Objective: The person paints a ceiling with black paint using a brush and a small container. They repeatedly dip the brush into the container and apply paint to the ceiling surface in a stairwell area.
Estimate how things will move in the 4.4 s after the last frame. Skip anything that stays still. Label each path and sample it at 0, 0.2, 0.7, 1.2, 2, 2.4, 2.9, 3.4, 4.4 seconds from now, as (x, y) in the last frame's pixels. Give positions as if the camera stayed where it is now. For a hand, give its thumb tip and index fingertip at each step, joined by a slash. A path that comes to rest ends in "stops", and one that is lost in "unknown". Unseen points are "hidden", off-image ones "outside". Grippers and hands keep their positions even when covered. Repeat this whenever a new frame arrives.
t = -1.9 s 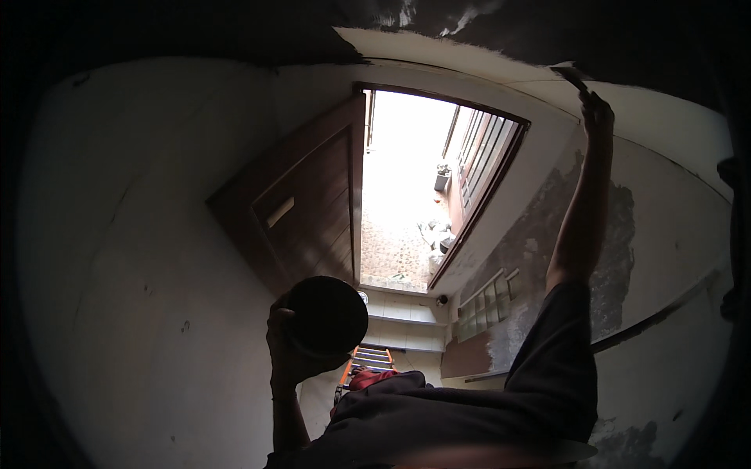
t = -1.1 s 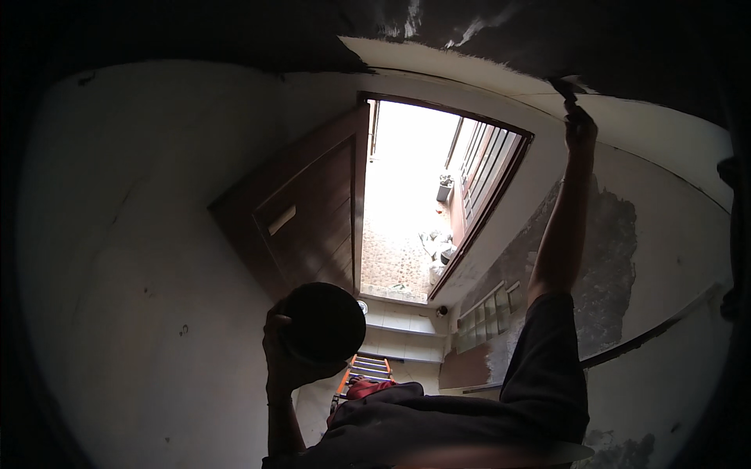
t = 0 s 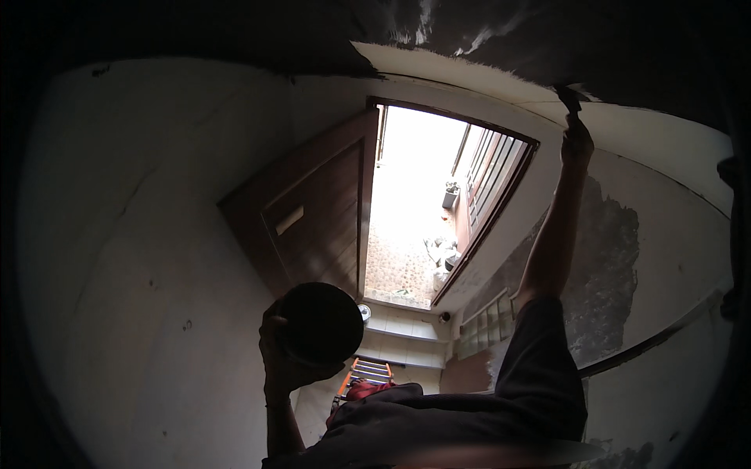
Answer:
paintbrush with red handle: (573, 107) (564, 121) (563, 104) (560, 111) (559, 117) (579, 129) (572, 126) (600, 118) (614, 135)
right hand: (568, 129)/(567, 120) (562, 131)/(560, 124) (562, 126)/(558, 116) (562, 119)/(558, 117) (556, 122)/(555, 120) (577, 139)/(576, 138) (575, 132)/(572, 131) (600, 131)/(597, 127) (602, 149)/(603, 145)

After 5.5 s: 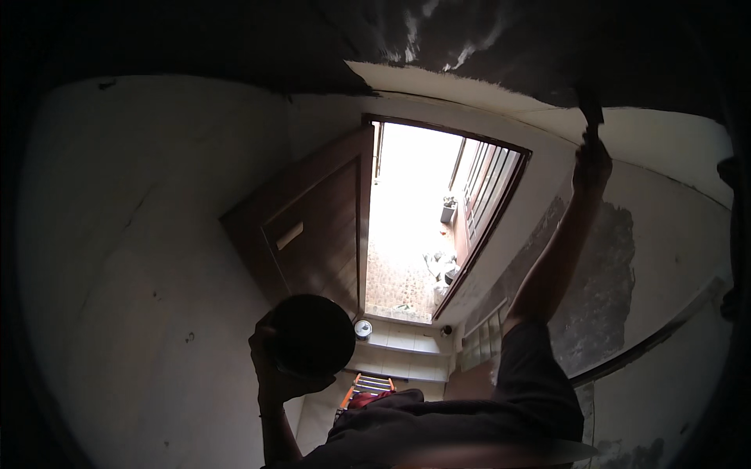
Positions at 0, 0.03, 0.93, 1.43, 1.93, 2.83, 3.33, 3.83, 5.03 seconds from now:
small round paint container: (311, 335) (311, 336) (299, 339) (296, 338) (288, 340) (329, 338) (313, 353) (319, 362) (426, 334)
paintbrush with red handle: (593, 120) (593, 125) (605, 147) (596, 112) (557, 131) (376, 290) (340, 349) (326, 330) (458, 317)
left hand: (327, 375)/(266, 328) (329, 376)/(267, 328) (318, 376)/(257, 330) (311, 374)/(251, 329) (302, 373)/(239, 325) (358, 359)/(300, 325) (342, 371)/(281, 360) (347, 397)/(282, 377) (252, 230)/(237, 199)
right hand: (585, 134)/(583, 128) (584, 137)/(581, 131) (595, 167)/(594, 157) (592, 131)/(591, 120) (560, 135)/(558, 137) (427, 298)/(418, 289) (348, 345)/(342, 334) (350, 379)/(336, 335) (415, 357)/(437, 330)

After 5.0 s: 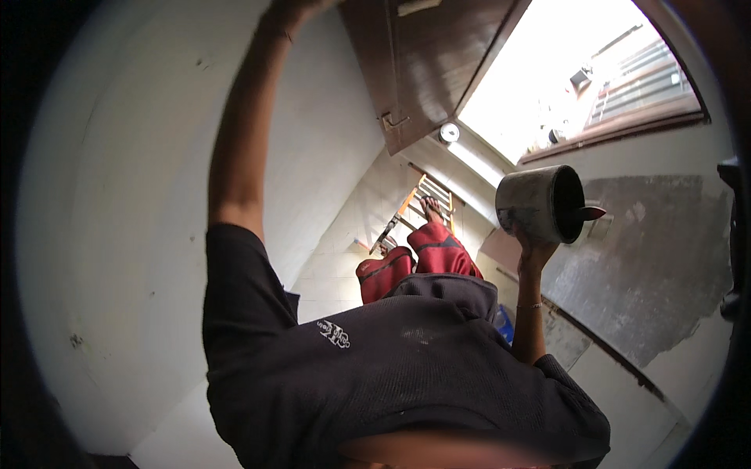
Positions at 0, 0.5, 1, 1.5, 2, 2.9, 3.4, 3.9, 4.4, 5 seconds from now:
small round paint container: (540, 205) (567, 251) (580, 224) (589, 214) (597, 216) (590, 206) (560, 169) (573, 173) (569, 175) (562, 163)
paintbrush with red handle: (583, 215) (595, 270) (605, 243) (613, 234) (620, 239) (611, 236) (585, 195) (599, 199) (593, 196) (590, 182)
right hand: (514, 225)/(552, 209) (543, 256)/(575, 255) (554, 226)/(587, 231) (567, 212)/(596, 220) (575, 211)/(603, 226) (566, 197)/(590, 210) (557, 171)/(583, 183) (552, 174)/(577, 185) (547, 175)/(577, 183) (538, 166)/(570, 172)

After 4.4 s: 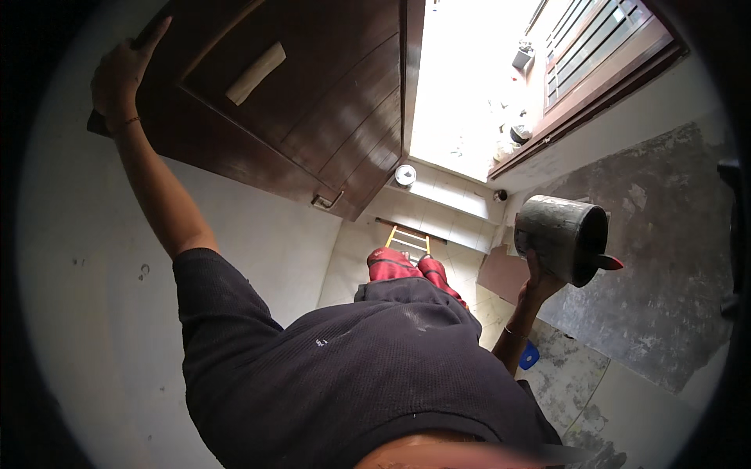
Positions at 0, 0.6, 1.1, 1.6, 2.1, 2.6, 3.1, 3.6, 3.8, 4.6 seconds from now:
small round paint container: (561, 238) (547, 221) (509, 187) (497, 184) (459, 185) (460, 209) (464, 249) (458, 245) (462, 233) (459, 206)
paintbrush with red handle: (598, 260) (590, 236) (555, 188) (552, 174) (512, 158) (508, 180) (498, 272) (497, 265) (499, 252) (544, 228)
left hand: (167, 30)/(134, 51) (164, 33)/(129, 55) (154, 24)/(124, 45) (143, 30)/(121, 33) (426, 259)/(382, 157) (459, 261)/(413, 166) (468, 288)/(420, 209) (465, 279)/(420, 209) (470, 278)/(432, 197) (469, 252)/(465, 185)
right hand: (529, 251)/(573, 243) (514, 240)/(559, 226) (472, 228)/(535, 193) (459, 225)/(520, 187) (432, 240)/(491, 173) (469, 256)/(495, 186) (479, 279)/(488, 256) (484, 275)/(490, 258) (500, 257)/(505, 244) (565, 216)/(567, 211)

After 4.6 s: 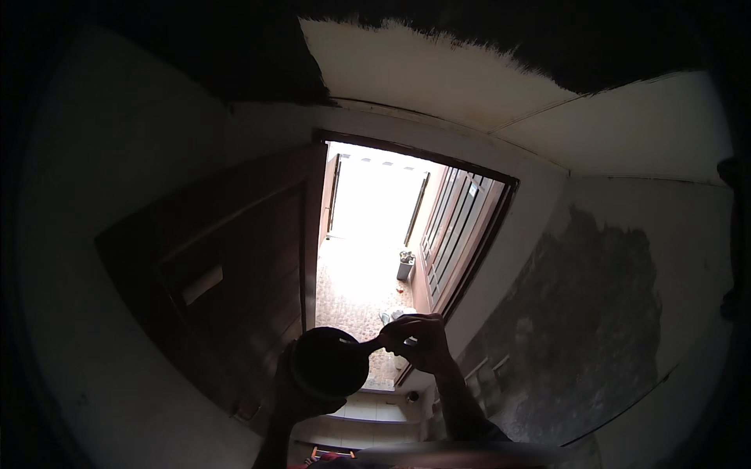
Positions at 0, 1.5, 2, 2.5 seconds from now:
paintbrush with red handle: (371, 346) (370, 339) (368, 359) (402, 288)
left hand: (345, 395)/(330, 349) (350, 397)/(311, 339) (351, 395)/(298, 339) (356, 392)/(303, 342)
right hand: (382, 335)/(382, 331) (383, 336)/(389, 330) (382, 376)/(377, 367) (445, 288)/(446, 288)

